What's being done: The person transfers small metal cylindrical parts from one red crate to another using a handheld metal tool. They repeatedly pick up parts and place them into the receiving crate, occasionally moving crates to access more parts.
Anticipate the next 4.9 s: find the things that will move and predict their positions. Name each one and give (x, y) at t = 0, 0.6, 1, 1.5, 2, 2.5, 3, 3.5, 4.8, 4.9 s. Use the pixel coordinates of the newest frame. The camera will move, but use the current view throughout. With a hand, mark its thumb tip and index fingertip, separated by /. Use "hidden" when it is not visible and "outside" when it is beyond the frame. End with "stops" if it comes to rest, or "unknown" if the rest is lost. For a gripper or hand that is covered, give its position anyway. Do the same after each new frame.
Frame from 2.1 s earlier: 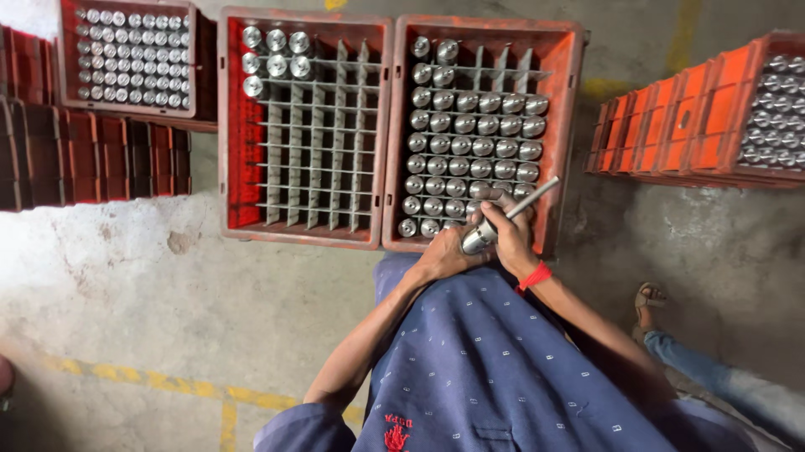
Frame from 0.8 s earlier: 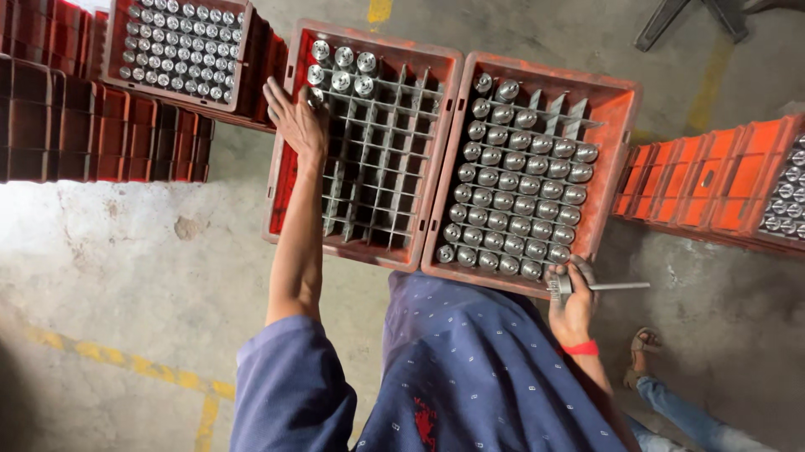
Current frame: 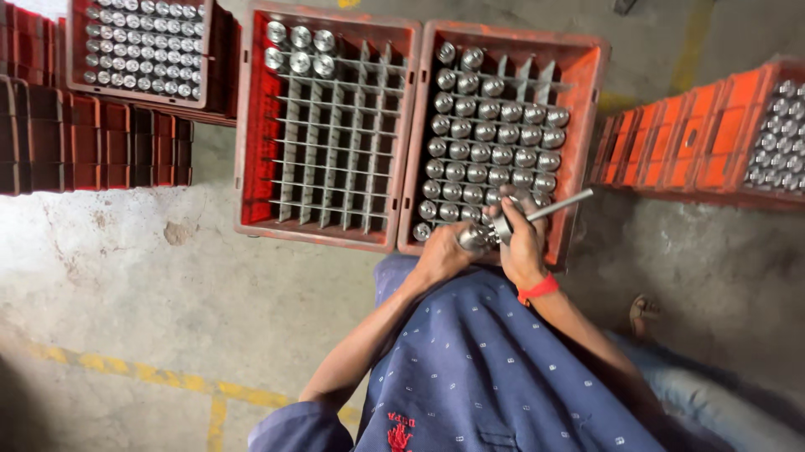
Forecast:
metal tool with rod handle: (526, 218) (558, 224) (618, 225) (583, 257) (554, 264) (530, 220) (571, 222) (642, 214) (557, 291) (549, 275)
shiny metal cylinder: (473, 237) (523, 240) (505, 92) (517, 88) stops
shiny metal cylinder: (323, 65) (323, 65) (323, 65) (325, 67) (320, 90) (490, 241) (531, 240) (532, 136) (542, 90) (542, 90)
shiny metal cylinder: (323, 40) (323, 40) (323, 40) (323, 40) (323, 40) (323, 40) (323, 40) (323, 40) (327, 63) (347, 106)
left hand: (482, 252)/(478, 232) (528, 264)/(522, 246) (485, 112)/(510, 71) (345, 73)/(330, 55) (336, 98)/(311, 78) (494, 254)/(492, 227) (539, 261)/(532, 239) (535, 154)/(521, 121) (346, 72)/(317, 50) (377, 112)/(356, 92)
right hand: (505, 203)/(503, 194) (538, 209)/(533, 201) (615, 202)/(616, 192) (573, 236)/(573, 226) (541, 248)/(539, 237) (508, 203)/(506, 195) (550, 206)/(545, 200) (636, 189)/(637, 179) (551, 269)/(549, 261) (541, 254)/(541, 248)

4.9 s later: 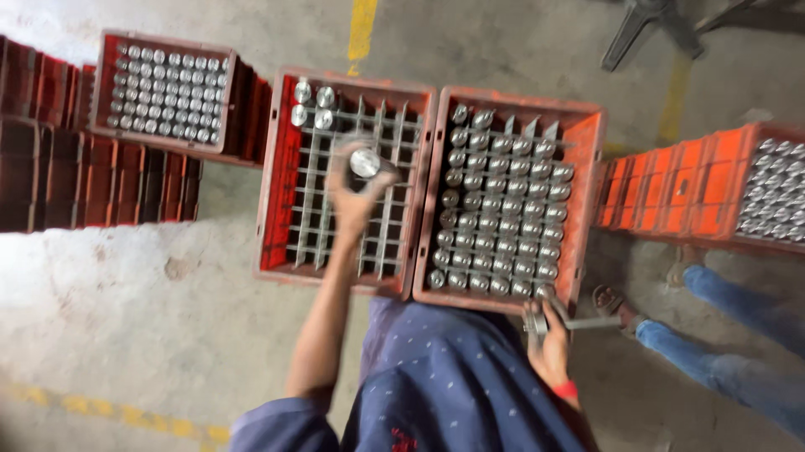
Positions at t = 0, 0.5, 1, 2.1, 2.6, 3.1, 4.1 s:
metal tool with rod handle: (556, 324) (542, 280) (598, 265) (558, 303) (533, 284) (536, 274) (592, 304)
shiny metal cylinder: (365, 163) (500, 299) (536, 268) (569, 153) stops
shiny metal cylinder: (323, 119) (323, 119) (323, 119) (324, 119) (386, 197) (499, 286) (507, 123)
left hand: (392, 169)/(372, 150) (508, 310)/(501, 288) (545, 283)/(531, 252) (341, 114)/(320, 107) (420, 203)/(409, 197) (501, 295)/(498, 269) (365, 141)/(359, 120)
right hand: (547, 302)/(547, 296) (518, 264)/(515, 257) (589, 246)/(587, 238) (547, 285)/(544, 277) (515, 270)/(511, 261) (514, 256)/(509, 250) (580, 282)/(578, 272)

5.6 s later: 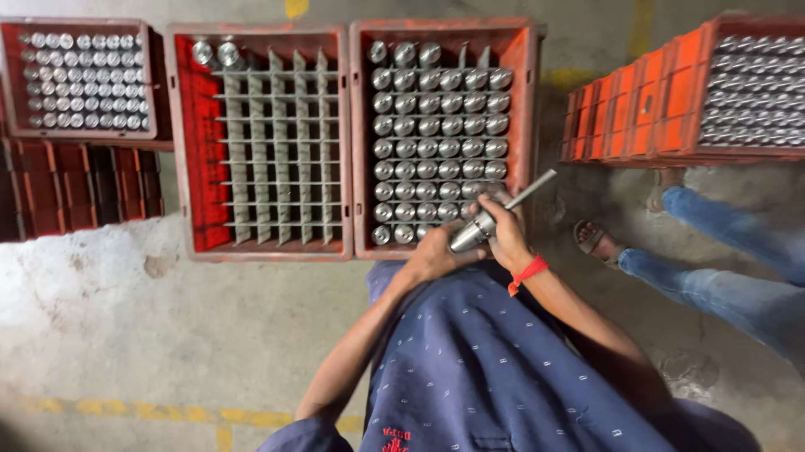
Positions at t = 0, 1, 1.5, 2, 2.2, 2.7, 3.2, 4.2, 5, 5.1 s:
metal tool with rod handle: (506, 208) (548, 262) (525, 266) (488, 213) (494, 222) (584, 206) (570, 242) (510, 247) (519, 220) (520, 215)
shiny metal cylinder: (468, 235) (452, 50) stops
shiny metal cylinder: (228, 54) (235, 56) (231, 108) (449, 236) (461, 238) (454, 96) (477, 47) stops
shiny metal cylinder: (203, 53) (203, 53) (203, 53) (203, 53) (203, 53) (203, 53) (203, 53) (298, 145) (483, 240) (485, 238)
left hand: (478, 256)/(468, 226) (252, 70)/(209, 39) (271, 110)/(231, 94) (448, 247)/(445, 227) (457, 248)/(458, 218) (451, 121)/(442, 82) (355, 97)/(342, 61) (332, 146)/(325, 139) (485, 255)/(476, 232) (491, 256)/(479, 234)
right hand: (485, 195)/(481, 186) (537, 240)/(535, 233) (513, 246)/(513, 236) (461, 198)/(459, 190) (468, 205)/(466, 198) (588, 177)/(588, 169) (561, 220)/(559, 210) (492, 232)/(490, 223) (492, 208)/(487, 202) (496, 204)/(490, 195)

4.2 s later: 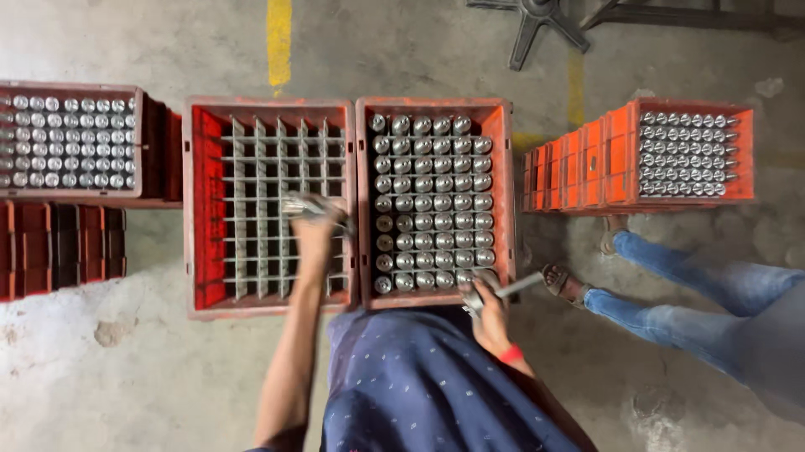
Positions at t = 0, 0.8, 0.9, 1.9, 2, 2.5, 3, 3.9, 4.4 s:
metal tool with rod handle: (496, 294) (505, 268) (505, 264) (477, 295) (464, 300) (433, 309) (438, 290) (567, 258) (569, 261)
red divided crate: (435, 203) (435, 203) (435, 203) (435, 203) (435, 203) (426, 195) (424, 194) (474, 254) (475, 258)
shiny metal cylinder: (302, 206) (472, 288) (473, 286) (483, 122) stops
left hand: (335, 207)/(327, 200) (474, 302)/(464, 281) (480, 303)/(466, 283) (497, 260)/(496, 226) (488, 279)/(465, 228) (372, 312)/(388, 285) (402, 291)/(400, 273) (398, 213)/(374, 218) (399, 220)/(379, 218)
right hand: (478, 281)/(475, 272) (480, 259)/(475, 253) (482, 254)/(477, 247) (460, 285)/(457, 280) (452, 282)/(448, 280) (428, 291)/(414, 297) (421, 270)/(414, 274) (547, 267)/(557, 274) (552, 271)/(555, 275)

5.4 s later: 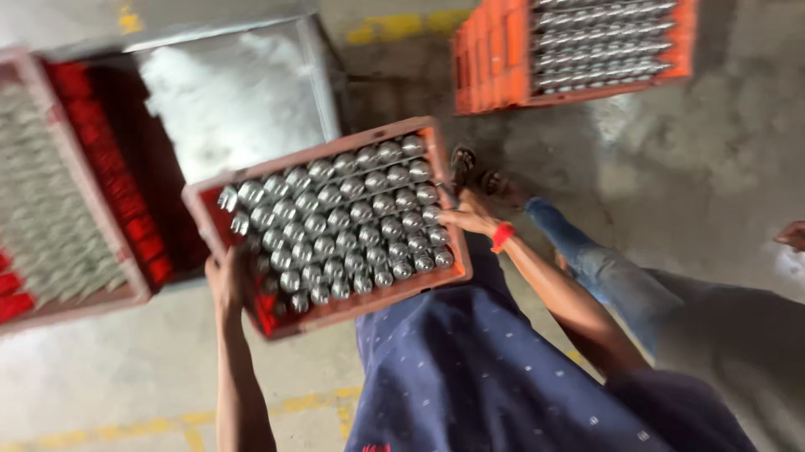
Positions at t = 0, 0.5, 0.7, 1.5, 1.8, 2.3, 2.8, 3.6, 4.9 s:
metal tool with rod handle: (452, 198) (546, 176) (618, 140) (736, 47) (755, 10) (744, 15) outside (422, 258) (231, 180)
red divided crate: (333, 227) (440, 215) (503, 177) (611, 72) (617, 53) (613, 69) (610, 48) outside outside
red divided crate: (57, 195) (57, 195) (57, 195) (57, 195) (57, 195) (57, 195) (57, 195) (57, 195) (125, 164)
left hand: (239, 239)/(246, 243) (359, 244)/(357, 245) (428, 188)/(417, 188) (546, 30)/(520, 45) (551, 15)/(526, 33) (550, 28)/(527, 38) (554, 2)/(518, 18) (357, 300)/(359, 256) (138, 324)/(110, 326)
right hand: (434, 217)/(451, 215) (530, 189)/(532, 180) (597, 157)/(597, 148) (697, 63)/(703, 69) (712, 30)/(730, 29) (701, 35)/(728, 22) outside (423, 265)/(427, 261) (199, 195)/(229, 181)

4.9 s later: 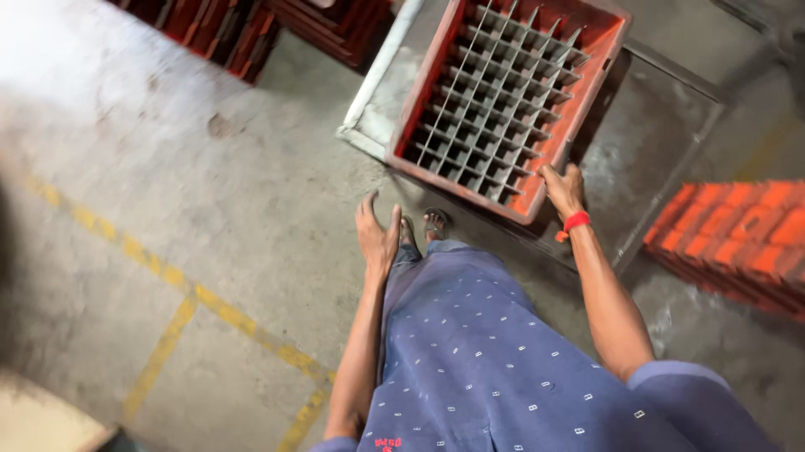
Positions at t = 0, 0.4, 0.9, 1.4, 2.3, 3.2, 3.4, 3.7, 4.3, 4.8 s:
metal tool with rod handle: (563, 166) (658, 236) (674, 241) (714, 256) outside outside hidden hidden hidden hidden
red divided crate: (507, 98) (617, 154) (629, 157) (515, 151) stops
red crate of metal cylinders: hidden outside outside outside outside outside outside outside (286, 68) (313, 107)
left hand: (398, 203)/(374, 187) (504, 194)/(497, 157) (519, 203)/(513, 166) (450, 181)/(447, 163) (207, 93)/(213, 98) (253, 33)/(252, 39) outside outside outside/(251, 2) (265, 19)/(260, 24)
right hand: (535, 158)/(549, 164) (636, 220)/(640, 226) (652, 223)/(657, 236) (750, 236)/(727, 232) outside outside (308, 1)/(319, 21) (307, 50)/(311, 58) (316, 121)/(323, 127) (379, 175)/(383, 180)

